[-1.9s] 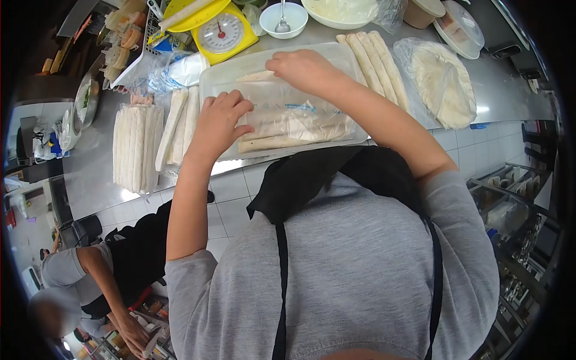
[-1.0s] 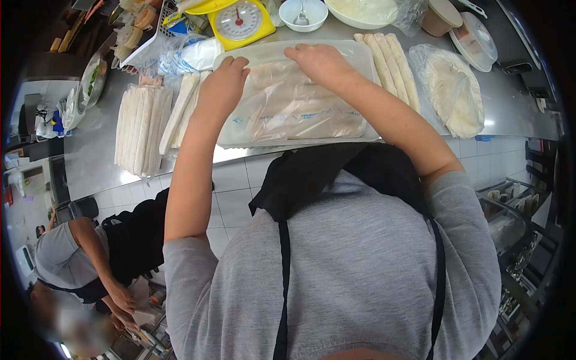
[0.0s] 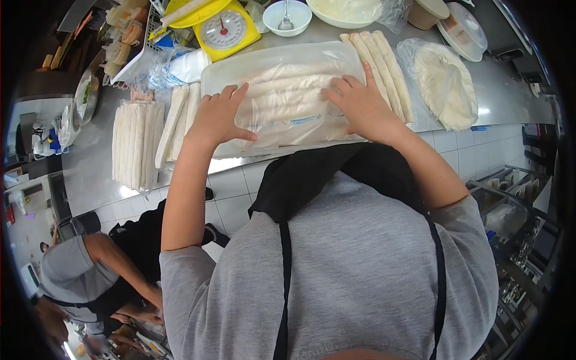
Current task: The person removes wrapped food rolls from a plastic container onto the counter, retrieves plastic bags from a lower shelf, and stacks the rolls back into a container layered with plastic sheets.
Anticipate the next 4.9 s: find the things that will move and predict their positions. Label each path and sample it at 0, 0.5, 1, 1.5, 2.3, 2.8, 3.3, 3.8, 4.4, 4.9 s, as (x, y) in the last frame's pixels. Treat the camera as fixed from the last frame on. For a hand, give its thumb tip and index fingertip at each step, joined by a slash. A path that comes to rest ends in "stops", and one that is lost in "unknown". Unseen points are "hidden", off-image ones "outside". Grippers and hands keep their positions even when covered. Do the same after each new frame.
long pale wrapped food roll: (396, 69) (396, 69) (397, 74) (396, 75) (398, 73) (432, 67) (379, 69) (293, 136) (293, 137) (311, 135)
left hand: (250, 138)/(245, 86) (254, 150)/(248, 89) (264, 138)/(256, 78) (256, 118)/(242, 86) (335, 117)/(342, 87) (414, 88)/(412, 47) (315, 95)/(316, 75) (260, 147)/(264, 135) (248, 148)/(256, 135) (284, 145)/(281, 131)
right hand: (347, 128)/(325, 91) (347, 129)/(341, 124) (385, 58)/(393, 52) (383, 45)/(392, 41) (379, 38)/(381, 42) (441, 49)/(437, 41) (434, 71)/(435, 27) (340, 133)/(334, 121) (346, 133)/(338, 124) (383, 54)/(392, 49)

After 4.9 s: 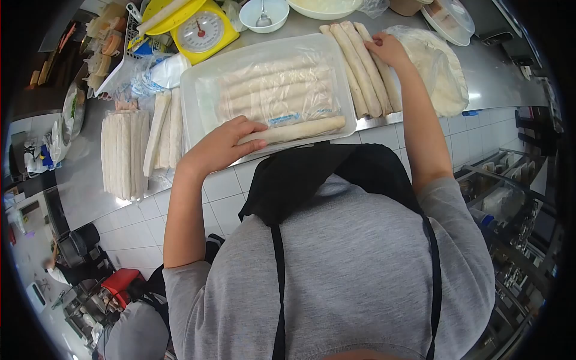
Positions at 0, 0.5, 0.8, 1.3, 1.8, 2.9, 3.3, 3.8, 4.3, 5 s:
long pale wrapped food roll: (384, 67) (384, 64) (416, 45) (274, 71) (272, 123) (286, 120) (286, 120) (283, 120) stops
long pale wrapped food roll: (372, 68) (372, 68) (372, 68) (372, 68) (372, 68) (377, 65) (384, 59) (302, 40) (261, 111) (283, 108)
long pale wrapped food roll: hidden hidden hidden hidden hidden hidden (358, 64) (358, 64) (358, 64) (371, 65)
left hand: (265, 144)/(263, 130) (266, 143)/(263, 130) (264, 146)/(263, 134) (260, 146)/(261, 136) (231, 145)/(231, 128) (246, 133)/(244, 121) (247, 133)/(245, 120) (244, 134)/(243, 122) (218, 129)/(212, 118) (253, 121)/(249, 110)
right hand: (366, 44)/(375, 38) (368, 41)/(372, 36) (428, 39)/(418, 14) (270, 64)/(248, 51) (248, 129)/(239, 126) (359, 40)/(371, 36) (367, 44)/(371, 38) (284, 20)/(277, 0) (256, 119)/(248, 109) (353, 45)/(366, 39)

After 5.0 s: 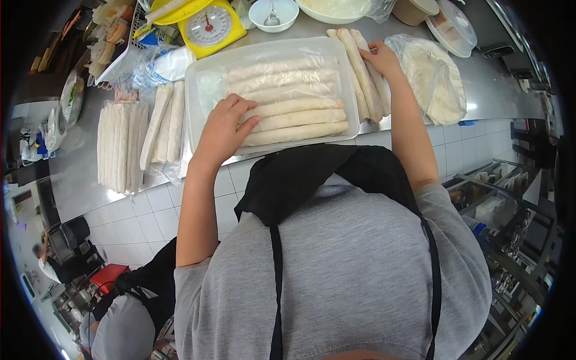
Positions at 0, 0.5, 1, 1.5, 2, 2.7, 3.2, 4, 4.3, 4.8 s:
long pale wrapped food roll: (374, 71) (382, 54) (325, 31) (270, 99) (284, 95) stops
long pale wrapped food roll: (364, 73) (364, 73) (364, 73) (364, 73) (364, 73) (385, 63) (259, 34) (280, 84) stops
left hand: (258, 119)/(254, 108) (257, 118)/(251, 107) (244, 118)/(242, 104) (216, 116)/(205, 85) (231, 121)/(242, 99) (232, 120)/(242, 97) (230, 118)/(229, 88) (229, 118)/(233, 91) (231, 118)/(234, 91) unknown
right hand: (358, 51)/(370, 46) (375, 37)/(379, 35) outside (250, 105)/(246, 93) (353, 30)/(360, 28) (382, 48)/(376, 45) (255, 31)/(247, 21) (346, 40)/(359, 35) (344, 52)/(359, 45) (357, 47)/(361, 41)

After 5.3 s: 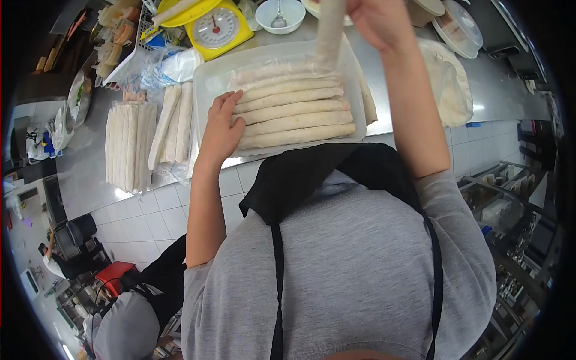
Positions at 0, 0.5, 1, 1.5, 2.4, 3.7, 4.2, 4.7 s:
long pale wrapped food roll: (330, 27) (268, 71) (283, 78) (290, 74) (302, 72) (281, 78) stops
long pale wrapped food roll: (363, 81) (363, 81) (363, 81) (361, 76) (391, 41) (280, 68) stops
left hand: (238, 120)/(241, 94) (236, 118)/(220, 85) (234, 105)/(235, 75) (234, 98)/(240, 79) (287, 89)/(303, 68) (241, 90)/(238, 71) (256, 88)/(251, 66) (291, 103)/(273, 64)
right hand: outside (253, 74)/(241, 61) (271, 91)/(258, 81) (348, 66)/(358, 54) (394, 0)/outside (304, 69)/(296, 59) (320, 76)/(315, 64) (298, 108)/(289, 66)

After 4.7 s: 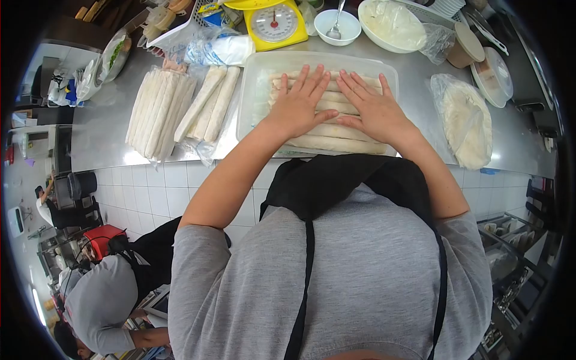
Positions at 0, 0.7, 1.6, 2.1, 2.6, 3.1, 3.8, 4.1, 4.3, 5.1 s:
clear plastic sheet with blue print: hidden (209, 49) (204, 45) (267, 39) (312, 87) (315, 89) (323, 107) (319, 108) (320, 108) (324, 108)
left hand: (334, 112)/(326, 72) (233, 52)/(232, 52) (197, 25)/(196, 24) outside (281, 65)/(294, 49) (222, 53)/(236, 29) (287, 86)/(297, 59) (286, 89)/(301, 62) (288, 82)/(292, 49) (281, 129)/(282, 62)
right hand: (340, 119)/(341, 78) (367, 91)/(372, 71) (368, 92)/(370, 76) (361, 88)/(388, 37) (379, 63)/(373, 61) (415, 66)/(406, 63) (391, 123)/(397, 101) (367, 129)/(363, 91) (377, 134)/(373, 90) (381, 135)/(371, 77)

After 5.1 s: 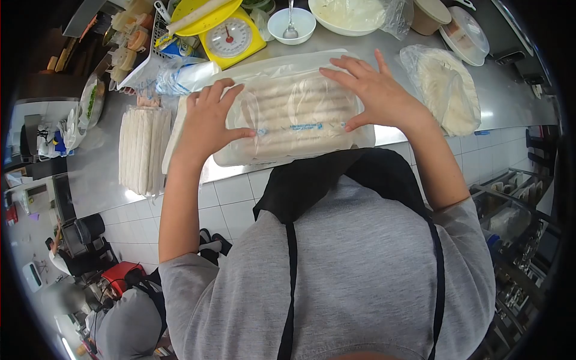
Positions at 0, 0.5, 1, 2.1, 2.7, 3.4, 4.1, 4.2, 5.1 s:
clear plastic sheet with blue print: (295, 110) (289, 111) (272, 118) (198, 127) (198, 127) (198, 127) (198, 127) (198, 127) hidden
slab of joined pale food rolls: (143, 150) (143, 150) (143, 150) (141, 152) (139, 151) (130, 117) (298, 95) (297, 100) (297, 106)
left hand: (252, 144)/(237, 78) (249, 141)/(240, 85) (168, 145)/(144, 129) (120, 150)/(121, 151) (120, 146)/(124, 150) (100, 123)/(108, 118) (263, 139)/(281, 136) (269, 143)/(283, 138) (270, 154)/(285, 148)
right hand: (353, 125)/(328, 69) (353, 122)/(328, 75) (301, 99)/(283, 76) (144, 153)/(151, 142) (138, 149)/(144, 146) (128, 107)/(140, 98) (279, 48)/(279, 45) (272, 57)/(271, 53) (269, 68)/(259, 56)

